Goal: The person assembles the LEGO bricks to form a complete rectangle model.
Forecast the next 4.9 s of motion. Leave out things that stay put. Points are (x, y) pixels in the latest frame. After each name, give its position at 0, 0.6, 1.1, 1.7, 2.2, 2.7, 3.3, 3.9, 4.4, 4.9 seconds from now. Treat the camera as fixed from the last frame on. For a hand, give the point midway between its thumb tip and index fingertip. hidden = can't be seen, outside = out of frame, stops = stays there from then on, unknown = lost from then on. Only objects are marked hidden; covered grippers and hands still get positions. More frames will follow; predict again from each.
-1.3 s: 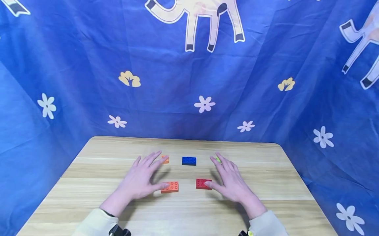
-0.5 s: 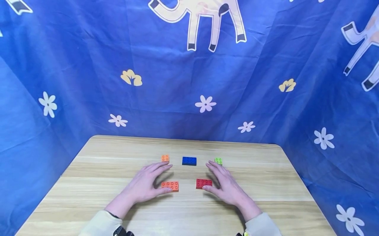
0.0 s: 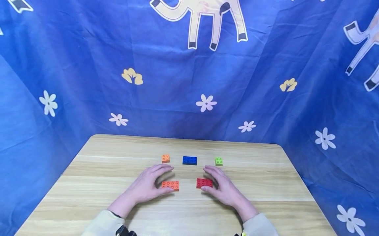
long orange LEGO brick: (171, 186) (171, 186) (171, 184) (173, 181) (177, 180) (180, 179) (182, 178) stops
long red LEGO brick: (204, 183) (204, 183) (204, 182) (204, 181) (203, 180) (201, 179) stops
left hand: (163, 180) (163, 185) (162, 185) (164, 183) (170, 181) (172, 180) stops
right hand: (193, 178) (192, 181) (192, 184) (191, 183) (190, 181) (188, 180) (187, 180) (185, 180) (185, 179) (185, 175)

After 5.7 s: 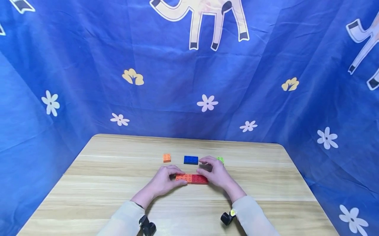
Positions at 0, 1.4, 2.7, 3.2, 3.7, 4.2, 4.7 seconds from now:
long blue LEGO brick: (191, 160) (191, 160) (193, 157) (193, 158) (194, 162) (194, 166) (194, 171)
right hand: (188, 167) (183, 159) (184, 156) (183, 158) (184, 163) (184, 167) (183, 172)

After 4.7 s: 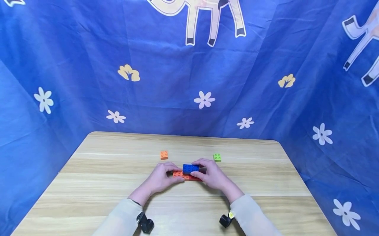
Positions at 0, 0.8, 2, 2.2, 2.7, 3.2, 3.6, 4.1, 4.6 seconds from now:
long red LEGO brick: (195, 178) (195, 178) (200, 174) (200, 172) (200, 173) (200, 174) (200, 173) (200, 173) (199, 176)

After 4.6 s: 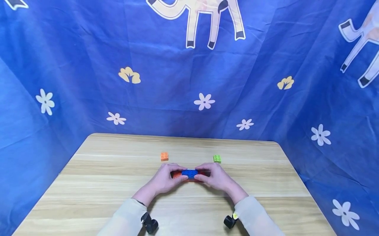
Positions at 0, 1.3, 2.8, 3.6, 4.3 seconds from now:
small lime green LEGO brick: (217, 159) (217, 159) (217, 160) (215, 161) (210, 168)
right hand: (185, 173) (206, 161) (205, 162) (202, 163) (197, 170)

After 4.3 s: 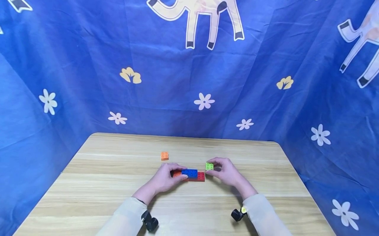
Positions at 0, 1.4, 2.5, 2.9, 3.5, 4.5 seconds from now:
small lime green LEGO brick: (210, 167) (202, 173) stops
left hand: (178, 174) (178, 174) (178, 174) (178, 174) (177, 173) (164, 158)
right hand: (197, 169) (188, 174) stops

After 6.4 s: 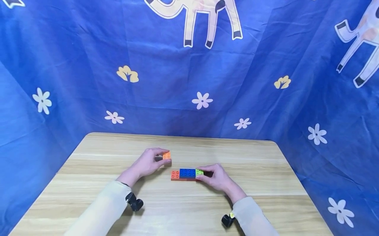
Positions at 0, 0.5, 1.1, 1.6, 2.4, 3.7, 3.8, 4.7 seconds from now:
small square orange LEGO brick: (167, 155) (172, 165) (175, 170) stops
left hand: (159, 157) (165, 165) (168, 171) (169, 173) (170, 173) (169, 174) (169, 174) (167, 171)

